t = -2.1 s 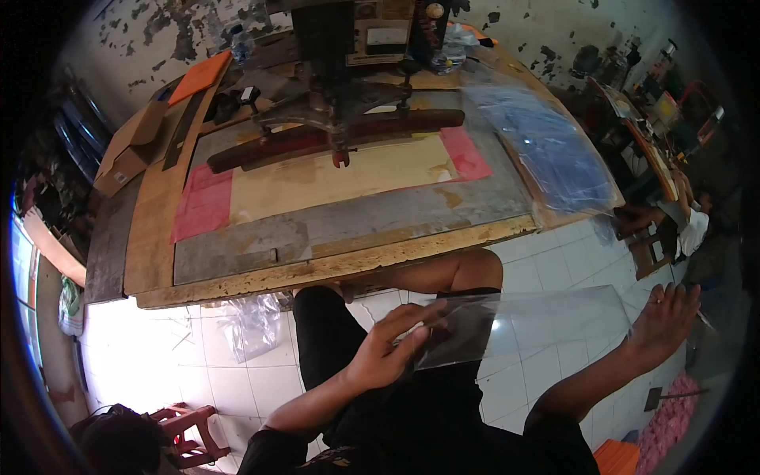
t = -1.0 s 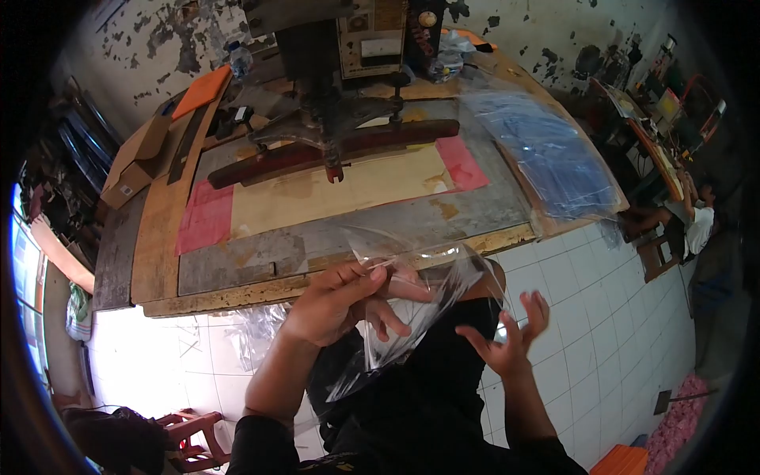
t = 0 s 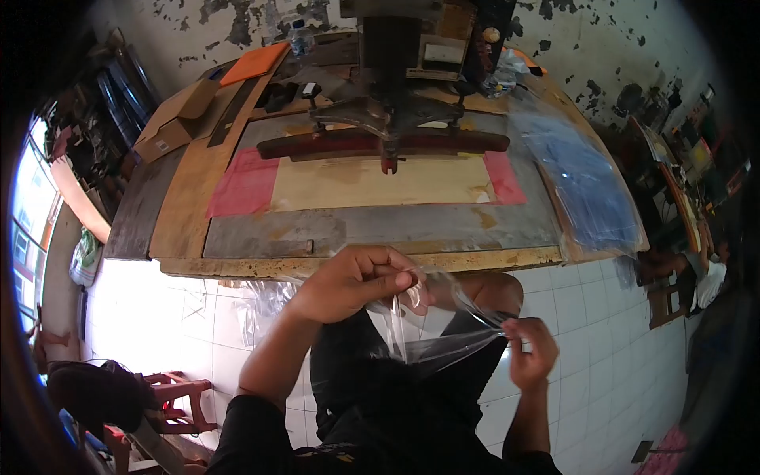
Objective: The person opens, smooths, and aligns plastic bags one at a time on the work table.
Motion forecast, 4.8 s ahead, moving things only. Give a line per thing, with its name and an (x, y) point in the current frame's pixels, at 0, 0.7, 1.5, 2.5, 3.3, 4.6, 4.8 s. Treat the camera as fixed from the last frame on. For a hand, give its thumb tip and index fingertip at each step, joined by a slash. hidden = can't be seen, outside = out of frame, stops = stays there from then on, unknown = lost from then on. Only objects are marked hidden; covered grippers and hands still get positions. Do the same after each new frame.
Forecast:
clear plastic bag: (437, 323) (515, 352) (479, 340) (466, 331) (441, 305) (403, 262) (395, 244)
left hand: (405, 272)/(418, 276) (458, 314)/(458, 304) (479, 309)/(481, 295) (435, 312)/(431, 310) (367, 262)/(365, 244) (321, 194)/(332, 179) (320, 190)/(336, 177)
right hand: (512, 328)/(511, 324) (576, 327)/(568, 334) (490, 324)/(498, 290) (504, 285)/(498, 277) (546, 232)/(539, 231) (472, 181)/(477, 184) (456, 171)/(462, 172)

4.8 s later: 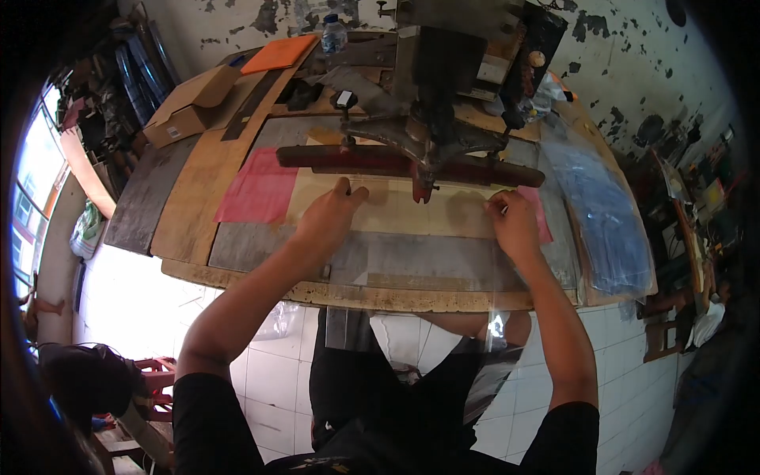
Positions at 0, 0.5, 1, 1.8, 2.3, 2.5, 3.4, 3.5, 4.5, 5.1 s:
clear plastic bag: (418, 275) (421, 274) (414, 269) (410, 260) (409, 258) (409, 259) (413, 254) (416, 254) (418, 258) (417, 269)
left hand: (344, 210)/(362, 196) (347, 225)/(355, 205) (365, 247)/(361, 203) (346, 235)/(352, 201) (345, 234)/(351, 200) (346, 232)/(351, 200) (348, 223)/(358, 193) (347, 222)/(356, 192) (346, 221)/(356, 194) (354, 219)/(356, 196)
right hand: (488, 204)/(494, 205) (486, 217)/(485, 210) (475, 252)/(484, 206) (484, 243)/(481, 206) (485, 245)/(481, 207) (485, 246)/(481, 206) (484, 240)/(484, 201) stops

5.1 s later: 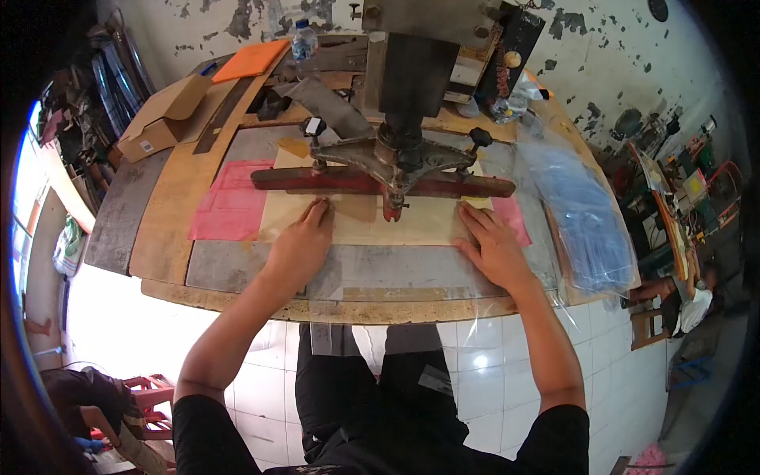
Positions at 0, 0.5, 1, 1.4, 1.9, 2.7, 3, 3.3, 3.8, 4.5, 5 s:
clear plastic bag: (392, 280) (396, 279) (394, 280) (394, 279) (394, 279) (393, 279) (398, 277) (402, 286) (431, 312) (407, 300) (400, 265)
left hand: (327, 233)/(328, 209) (320, 258)/(321, 232) (313, 256)/(316, 237) (312, 255)/(315, 236) (312, 255)/(315, 236) (313, 257)/(315, 237) (313, 258)/(314, 240) (316, 263)/(314, 243) (349, 265)/(328, 220) (312, 276)/(314, 243) (313, 232)/(322, 204)
right hand: (459, 245)/(465, 211) (467, 275)/(479, 243) (467, 274)/(481, 241) (467, 273)/(479, 240) (466, 273)/(480, 241) (475, 255)/(484, 234) (469, 218)/(480, 212) (490, 227)/(494, 224) (531, 284)/(525, 277) (496, 253)/(496, 242) (473, 219)/(464, 206)

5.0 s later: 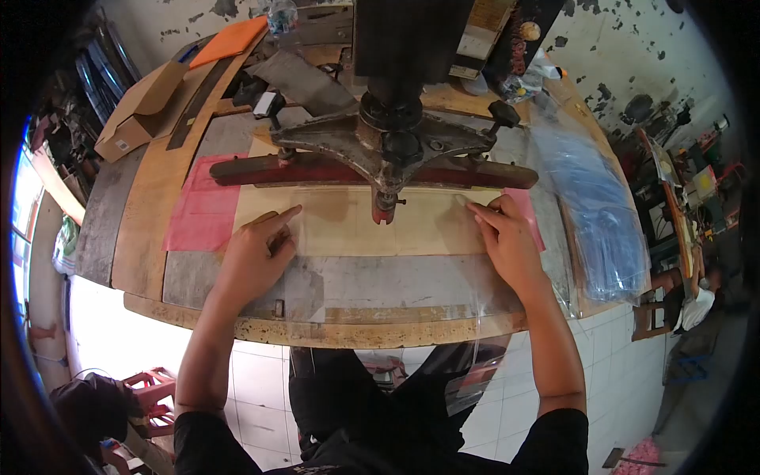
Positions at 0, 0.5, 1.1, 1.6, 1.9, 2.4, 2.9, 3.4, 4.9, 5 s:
clear plastic bag: (392, 280) (391, 278) (381, 284) (380, 284) (382, 284) (387, 293) (384, 299) (385, 300) (399, 300) (398, 303)
left hand: (289, 242)/(298, 208) (288, 243)/(300, 207) (290, 242)/(296, 207) (288, 243)/(295, 208) (289, 242)/(295, 207) (293, 249)/(296, 217) (284, 292)/(278, 264) (280, 290)/(278, 270) (294, 300)/(286, 267) (294, 301)/(286, 268)
right hand: (481, 222)/(471, 206) (481, 220)/(472, 205) (484, 223)/(470, 203) (479, 219)/(471, 202) (481, 218)/(472, 202) (488, 254)/(484, 228) (487, 292)/(502, 260) (488, 291)/(503, 262) (498, 239)/(506, 227) (498, 240)/(504, 230)

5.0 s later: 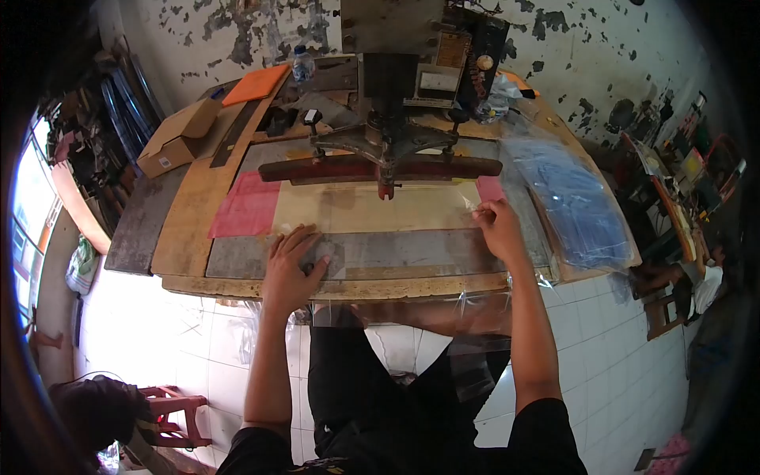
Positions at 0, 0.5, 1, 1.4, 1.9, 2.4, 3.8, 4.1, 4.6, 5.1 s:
clear plastic bag: (401, 264) (421, 272) (432, 281) (417, 278) (420, 281) (414, 273) (393, 246) (393, 246) (390, 247) (388, 250)
left hand: (322, 260)/(318, 235) (352, 247)/(336, 207) (332, 251)/(330, 219) (309, 252)/(305, 220) (311, 260)/(308, 225) (309, 246)/(310, 224) (323, 210)/(323, 199) stops
right hand: (476, 216)/(480, 210) (516, 259)/(515, 257) (563, 264)/(562, 258) (555, 256)/(557, 245) (558, 258)/(559, 248) (546, 254)/(547, 242) (475, 207)/(464, 193) stops

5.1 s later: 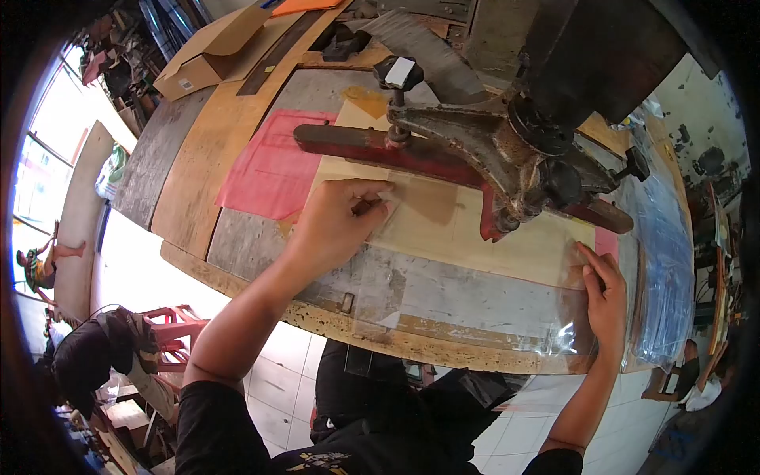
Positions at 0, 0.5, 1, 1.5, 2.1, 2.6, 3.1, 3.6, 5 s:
clear plastic bag: (465, 299) (467, 299) (464, 304) (469, 312) (472, 318) (473, 319) (469, 320) (471, 315) (486, 399)
left hand: (385, 207)/(387, 188) (388, 205)/(392, 191) (383, 221)/(385, 200) (373, 265)/(375, 238) (373, 260)/(375, 236) (372, 260)/(376, 236) (372, 263)/(373, 237) (377, 262)/(374, 230) (352, 414)/(363, 395)
right hand: (586, 269)/(581, 245) (588, 270)/(582, 245) (587, 287)/(588, 260) (568, 322)/(587, 296) (569, 323)/(587, 299) (570, 324)/(589, 300) (569, 325)/(588, 300) (578, 310)/(598, 286) (617, 392)/(617, 377)

